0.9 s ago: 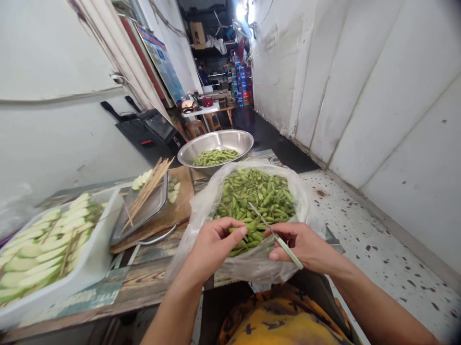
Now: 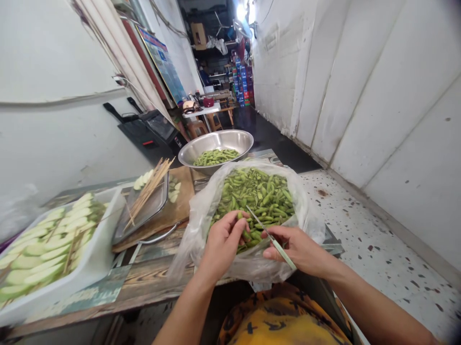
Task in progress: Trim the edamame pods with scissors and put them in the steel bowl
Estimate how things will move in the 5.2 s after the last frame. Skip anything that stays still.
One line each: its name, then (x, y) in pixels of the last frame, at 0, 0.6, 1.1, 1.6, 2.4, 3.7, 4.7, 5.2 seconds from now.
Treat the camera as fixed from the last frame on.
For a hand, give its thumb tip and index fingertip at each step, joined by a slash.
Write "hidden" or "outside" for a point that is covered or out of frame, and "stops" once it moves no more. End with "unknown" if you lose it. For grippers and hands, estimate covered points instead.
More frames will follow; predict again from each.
scissors with pale green handles: (272, 240) (288, 223) (291, 224) (284, 234) (279, 236) (291, 222) (282, 232) (281, 232)
handful of edamame pods: (243, 215) (238, 210) (262, 215) (248, 217) (251, 222) (237, 214) (251, 213) (244, 209)
left hand: (245, 219)/(249, 223) (243, 212)/(246, 211) (265, 218)/(264, 214) (261, 217)/(262, 212) (264, 218)/(261, 223) (246, 212)/(245, 211) (264, 214)/(264, 217) (252, 203)/(247, 210)
right hand: (262, 255)/(262, 246) (276, 231)/(276, 229) (282, 229)/(280, 231) (274, 241)/(275, 243) (269, 244)/(277, 250) (281, 225)/(278, 230) (269, 238)/(276, 245) (272, 237)/(271, 241)

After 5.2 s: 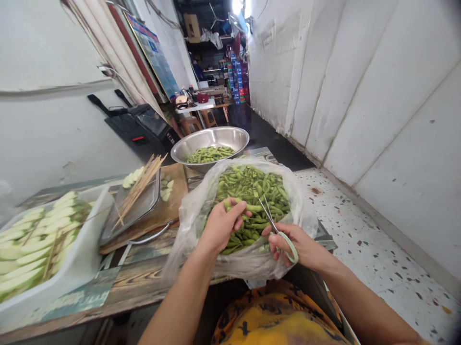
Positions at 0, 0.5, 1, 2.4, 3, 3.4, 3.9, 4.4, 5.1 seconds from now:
scissors with pale green handles: (277, 230) (275, 230) (283, 220) (274, 229) (275, 230) (273, 231) (272, 227) (292, 218) (278, 226)
handful of edamame pods: (240, 207) (240, 208) (232, 210) (245, 210) (238, 204) (236, 207) (238, 209) (266, 203) (248, 206)
left hand: (248, 201)/(242, 208) (249, 203)/(243, 210) (233, 201)/(231, 203) (258, 210)/(255, 211) (249, 197)/(242, 203) (251, 200)/(238, 204) (251, 202)/(242, 207) (272, 207)/(272, 208) (261, 208)/(256, 207)
right hand: (267, 235)/(266, 239) (265, 234)/(265, 241) (271, 222)/(271, 232) (263, 235)/(272, 244) (264, 236)/(262, 238) (260, 237)/(260, 237) (260, 229)/(270, 241) (282, 219)/(278, 226) (267, 232)/(277, 239)

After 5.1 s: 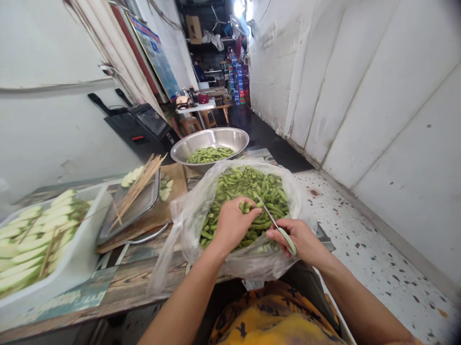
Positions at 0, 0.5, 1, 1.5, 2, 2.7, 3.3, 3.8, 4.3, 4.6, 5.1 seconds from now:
scissors with pale green handles: (277, 227) (273, 232) (272, 228) (273, 228) (295, 216) (280, 227) (277, 225) (276, 227) (291, 220) (286, 226) (277, 231)
handful of edamame pods: (247, 207) (235, 204) (237, 209) (236, 209) (260, 208) (251, 204) (241, 204) (240, 205) (258, 219) (257, 218) (246, 209)
left hand: (260, 209)/(255, 208) (253, 198)/(250, 198) (257, 204)/(252, 206) (256, 205)/(250, 206) (262, 211)/(266, 208) (264, 208)/(261, 210) (259, 205)/(254, 211) (259, 201)/(258, 212) (260, 221)/(260, 221) (257, 226)/(254, 224) (255, 212)/(252, 216)
right hand: (266, 233)/(276, 241) (262, 238)/(261, 240) (262, 230)/(261, 237) (260, 233)/(270, 243) (285, 217)/(282, 225) (268, 235)/(269, 232) (265, 232)/(272, 237) (264, 230)/(268, 240) (281, 224)/(278, 228) (276, 232)/(275, 235) (267, 238)/(271, 242)

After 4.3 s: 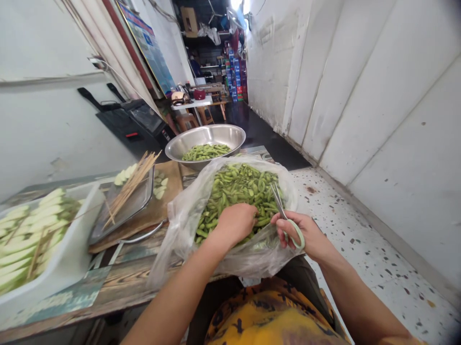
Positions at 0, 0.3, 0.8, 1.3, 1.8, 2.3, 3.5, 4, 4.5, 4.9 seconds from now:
scissors with pale green handles: (286, 218) (282, 223) (273, 228) (269, 229) (266, 226) (266, 226) (265, 226) (277, 224) (280, 219) (282, 222)
handful of edamame pods: (254, 217) (253, 216) (241, 207) (245, 210) hidden hidden (222, 210) hidden hidden hidden
left hand: (256, 219)/(256, 219) (252, 224)/(250, 221) (251, 210)/(248, 213) (241, 208)/(237, 209) (247, 211)/(242, 212) (247, 213)/(245, 213) (241, 204)/(233, 206) (208, 136)/(190, 112) (200, 166)/(204, 157) (253, 221)/(254, 225)
right hand: (276, 222)/(274, 226) (271, 229)/(271, 233) (262, 236)/(267, 240) (256, 233)/(266, 234) (253, 231)/(266, 235) (255, 231)/(267, 238) (253, 231)/(264, 241) (265, 229)/(265, 235) (269, 222)/(268, 228) (270, 225)/(269, 229)

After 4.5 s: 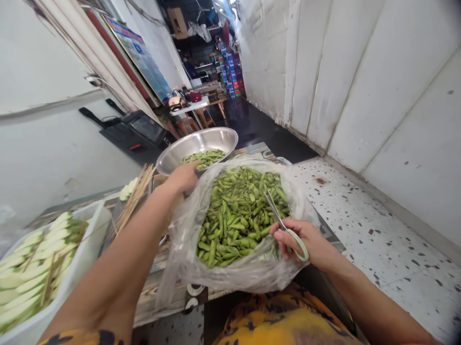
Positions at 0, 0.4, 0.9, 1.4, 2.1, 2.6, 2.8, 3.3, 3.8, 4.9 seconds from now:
scissors with pale green handles: (285, 227) (287, 229) (281, 246) (279, 240) (287, 229) (286, 234) (282, 237) (277, 239) (274, 243) (275, 234)
handful of edamame pods: hidden hidden (260, 235) (258, 234) (263, 228) (251, 229) (250, 229) (249, 236) (250, 241) (237, 213)
left hand: (197, 174)/(201, 163) (257, 229)/(259, 232) (262, 227)/(259, 238) (259, 225)/(259, 226) (266, 233)/(266, 233) (256, 219)/(250, 228) (255, 218)/(250, 229) (256, 218)/(247, 234) (256, 230)/(250, 240) (234, 208)/(233, 213)
right hand: (273, 233)/(273, 237) (274, 235)/(274, 238) (268, 260)/(272, 253) (266, 250)/(279, 255) (275, 240)/(279, 241) (273, 243)/(275, 245) (270, 246)/(272, 251) (265, 248)/(272, 253) (262, 255)/(268, 258) (262, 242)/(272, 250)

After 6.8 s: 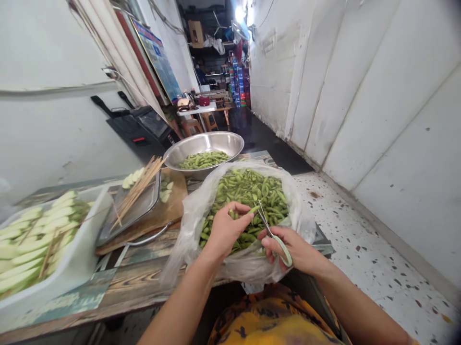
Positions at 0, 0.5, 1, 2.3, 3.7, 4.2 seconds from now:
scissors with pale green handles: (272, 235) (278, 227) (280, 229) (273, 234) stops
handful of edamame pods: (243, 213) (220, 214) (245, 215) (242, 210) (248, 214) (236, 205)
left hand: (255, 213)/(249, 212) (231, 206)/(229, 203) (253, 219)/(249, 221) (256, 209)/(252, 209) (249, 218)/(250, 216) (252, 202)/(251, 202)
right hand: (260, 240)/(259, 243) (266, 230)/(267, 238) (269, 233)/(268, 239) (261, 239)/(263, 244) (266, 236)/(268, 240) (264, 239)/(267, 244)

